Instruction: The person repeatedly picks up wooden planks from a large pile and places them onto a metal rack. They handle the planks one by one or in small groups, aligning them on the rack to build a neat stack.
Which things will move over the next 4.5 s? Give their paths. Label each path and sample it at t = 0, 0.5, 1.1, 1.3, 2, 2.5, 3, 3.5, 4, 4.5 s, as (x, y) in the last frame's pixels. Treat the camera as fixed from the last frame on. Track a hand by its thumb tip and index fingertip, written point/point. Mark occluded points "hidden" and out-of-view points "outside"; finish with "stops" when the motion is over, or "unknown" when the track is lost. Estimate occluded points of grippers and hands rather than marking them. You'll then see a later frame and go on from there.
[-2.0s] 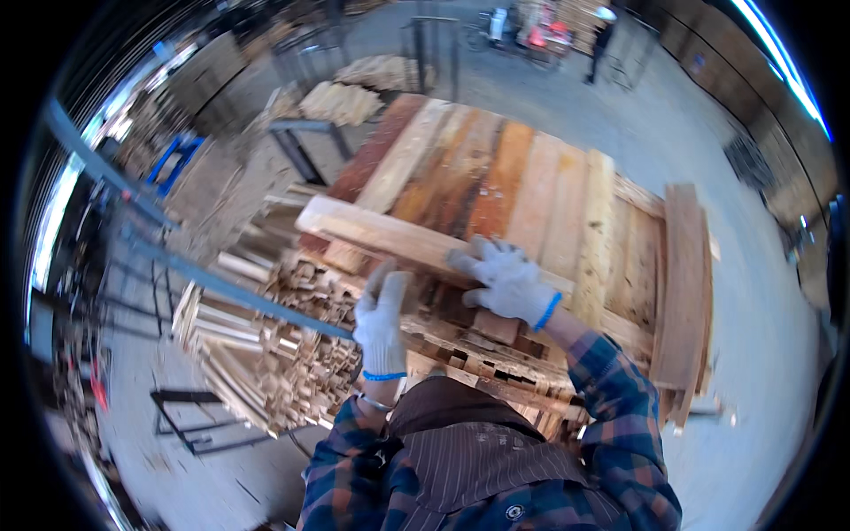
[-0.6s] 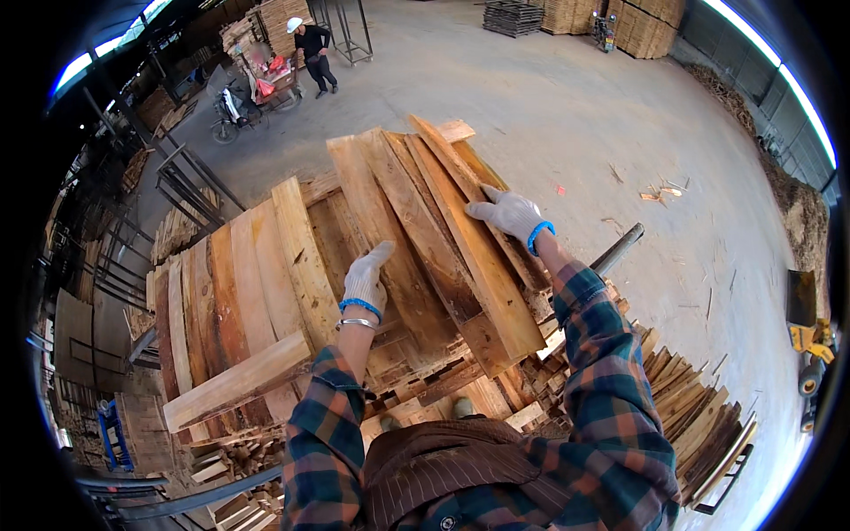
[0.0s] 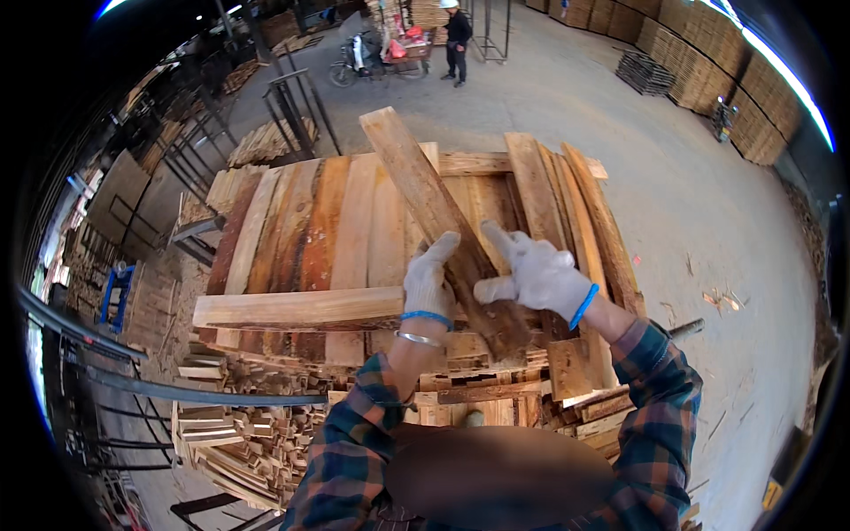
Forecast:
grey-brown plank: (441, 226) (300, 194) (314, 201) (313, 219) (382, 211) (472, 228) (457, 216) stops
smooth orange plank: (589, 271) (589, 271) (589, 271) (589, 271) (589, 271) (589, 271) (590, 249) (587, 256) (309, 164) (311, 168)
left hand: (449, 235)/(446, 230) (262, 203)/(255, 208) (241, 193)/(229, 193) (251, 187)/(234, 180) (358, 223)/(373, 166) (427, 233)/(430, 194) (420, 229)/(424, 200) (299, 232)/(285, 211) (242, 239)/(231, 252) (241, 239)/(233, 248)
right hand: (482, 283)/(499, 220) (354, 209)/(353, 182) (319, 217)/(323, 185) (322, 240)/(335, 205) (386, 242)/(406, 209) (463, 264)/(482, 243) (568, 329)/(603, 274) (598, 307)/(615, 269) (382, 202)/(368, 164) (363, 183)/(354, 159)

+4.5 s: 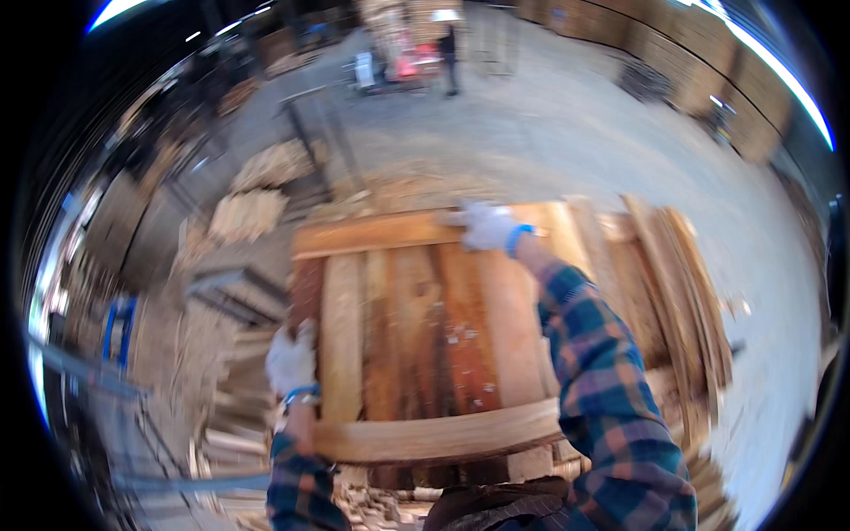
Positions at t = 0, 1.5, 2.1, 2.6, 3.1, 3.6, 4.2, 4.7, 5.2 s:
bunch of reddish-brown planks: (680, 312) (732, 323) (724, 315) (704, 325) (780, 214) (777, 226) (716, 316) (695, 320) (702, 316)
left hand: (305, 326)/(288, 334) (687, 302)/(641, 299) (662, 297)/(630, 300) (665, 302)/(657, 307) (739, 224)/(713, 190) (724, 267)/(700, 217) (685, 300)/(647, 278) (647, 316)/(615, 281) (686, 326)/(676, 297)
right hand: (466, 246)/(446, 213) (700, 303)/(690, 297) (696, 306)/(682, 292) (683, 299)/(668, 293) (757, 237)/(735, 196) (755, 274)/(717, 236) (689, 297)/(687, 285) (693, 292)/(686, 282) (705, 288)/(696, 285)

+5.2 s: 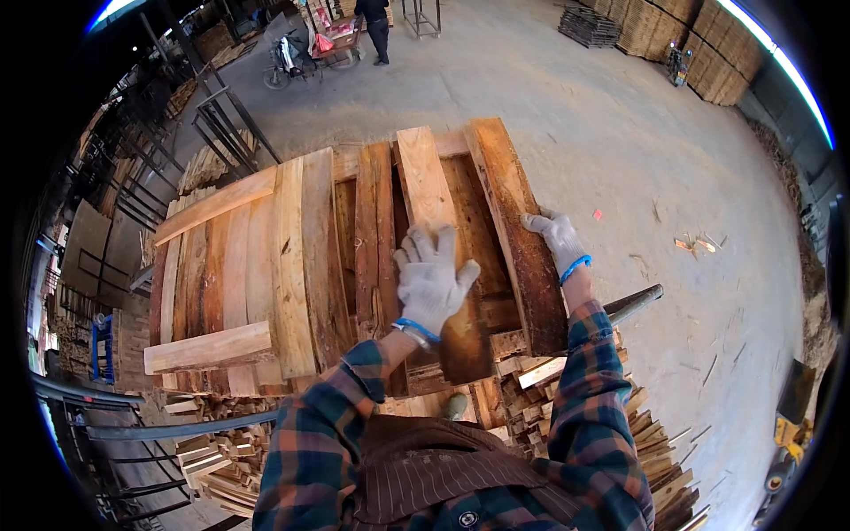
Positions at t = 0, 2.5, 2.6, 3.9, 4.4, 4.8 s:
bunch of reddish-brown planks: (449, 252) (514, 300) stops
bundle of mixed bark-edged planks: hidden (670, 512) (670, 512) (670, 512) (654, 506) (644, 491)
dark red bark-covered plank: hidden hidden hidden (658, 524) (652, 516) (643, 507)
left hand: (468, 268)/(445, 232) (520, 390)/(523, 371) (532, 390)/(533, 374) (637, 494)/(633, 481) (646, 481)/(631, 476) (643, 463)/(634, 458)
right hand: (521, 219)/(517, 216) (451, 518)/(442, 517) (454, 518)/(444, 515) outside (598, 520)/(587, 526) outside/(582, 527)

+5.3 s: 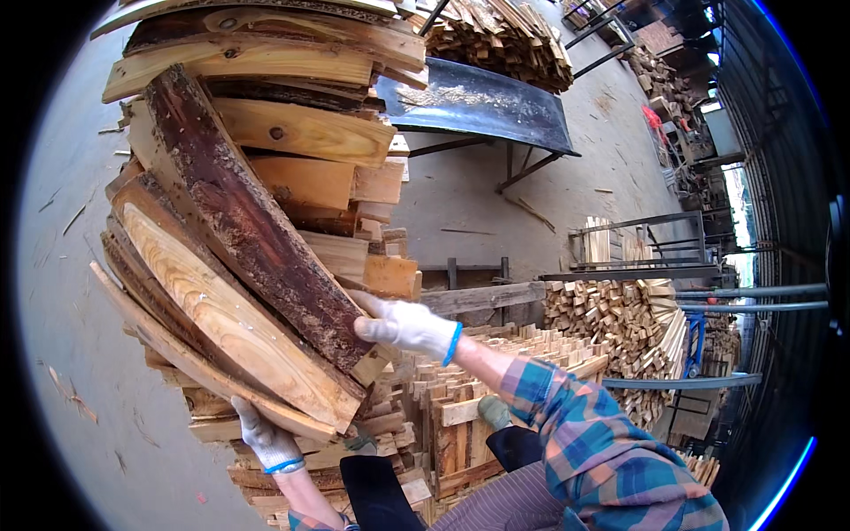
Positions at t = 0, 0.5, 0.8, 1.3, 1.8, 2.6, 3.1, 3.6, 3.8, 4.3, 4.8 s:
bundle of mixed bark-edged planks: (239, 272) (281, 330) (272, 333) (347, 404) (419, 474) hidden hidden outside outside (679, 528) (682, 525)
dark red bark-covered plank: (259, 226) (303, 274) (294, 270) (387, 337) (475, 428) hidden hidden hidden outside outside outside
left hand: (229, 402)/(243, 380) (246, 447)/(248, 414) (268, 427)/(276, 395) (321, 474)/(323, 453) (411, 530)/(404, 505) unknown
right hand: (351, 332)/(356, 296) (382, 382)/(366, 330) (357, 334)/(345, 293) (439, 337)/(406, 344) (498, 390)/(466, 400) unknown

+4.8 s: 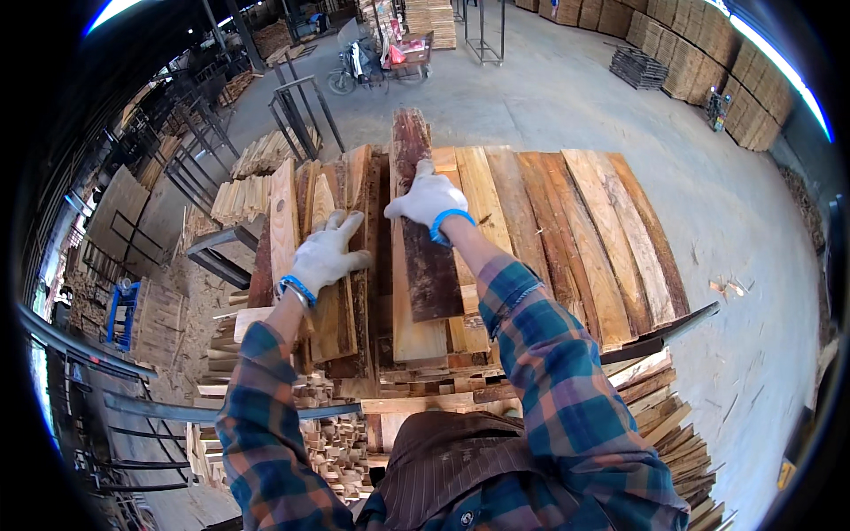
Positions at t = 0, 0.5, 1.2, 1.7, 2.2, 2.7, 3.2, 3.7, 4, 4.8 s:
bundle of mixed bark-edged planks: (339, 259) (311, 241) stops
dark red bark-covered plank: (425, 219) (467, 250) (473, 207) (473, 207) (477, 218) (481, 229) (485, 238) (512, 232) hidden hidden
pale peach plank: hidden hidden (430, 228) (563, 199) (546, 164) (544, 159) (538, 156) stops
orange plank with a knot: hidden hidden hidden (406, 217) (440, 239) (444, 234) (425, 237) (381, 253) (353, 263) (355, 264)
cream tapered plank: (416, 332) (408, 243) (377, 250) (389, 257) stops
left hand: (368, 260)/(355, 215) (443, 276)/(403, 215) (376, 256)/(353, 224) (474, 269)/(464, 218) (434, 251)/(426, 207) (439, 247)/(431, 203) (426, 269)/(416, 227) (389, 235)/(366, 206) (366, 248)/(335, 200) (356, 245)/(333, 217)
right hand: (392, 209)/(429, 167) (456, 243)/(460, 219) (403, 215)/(430, 186) (576, 216)/(560, 193) (550, 167)/(524, 153) (546, 163)/(535, 151) (461, 209)/(462, 200) (468, 181)/(459, 170) (414, 216)/(435, 206) (418, 199)/(411, 208)

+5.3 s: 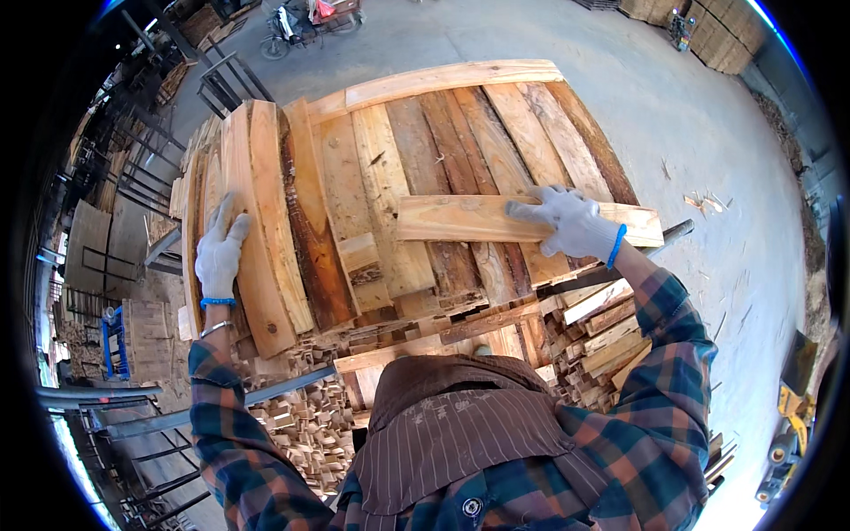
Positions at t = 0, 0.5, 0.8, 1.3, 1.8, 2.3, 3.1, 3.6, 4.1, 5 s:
bundle of mixed bark-edged planks: (206, 212) (206, 212) (206, 212) (206, 212) (206, 212) (206, 212) (206, 212) (206, 212) (206, 212) (243, 249)
yellowish plank: (529, 220) (447, 202) (317, 221) (407, 204) (525, 211) (524, 216) (521, 321) (521, 290) (498, 127) (487, 145)
orange plank with dark bark edge: (312, 219) (312, 219) (338, 204) (390, 176) (491, 196) (485, 212) (514, 214) stops
orange plank with a knot: (252, 232) (245, 244) (258, 236) (256, 236) (250, 232) (245, 240) (248, 237) (254, 235) (259, 235) (382, 180)
left hand: (244, 218)/(228, 196) (239, 230)/(222, 209) (250, 222)/(231, 199) (250, 223)/(234, 204) (243, 219)/(230, 200) (236, 226)/(224, 207) (237, 220)/(230, 203) (246, 219)/(237, 202) (220, 226)/(202, 209) (202, 245)/(209, 238)
right hand: (547, 247)/(510, 211) (441, 215)/(440, 170) (291, 194)/(330, 159) (390, 193)/(391, 157) (553, 249)/(521, 183) (556, 229)/(510, 183) (541, 293)/(529, 285) (534, 282)/(506, 262) (480, 143)/(481, 90) (375, 170)/(383, 122)

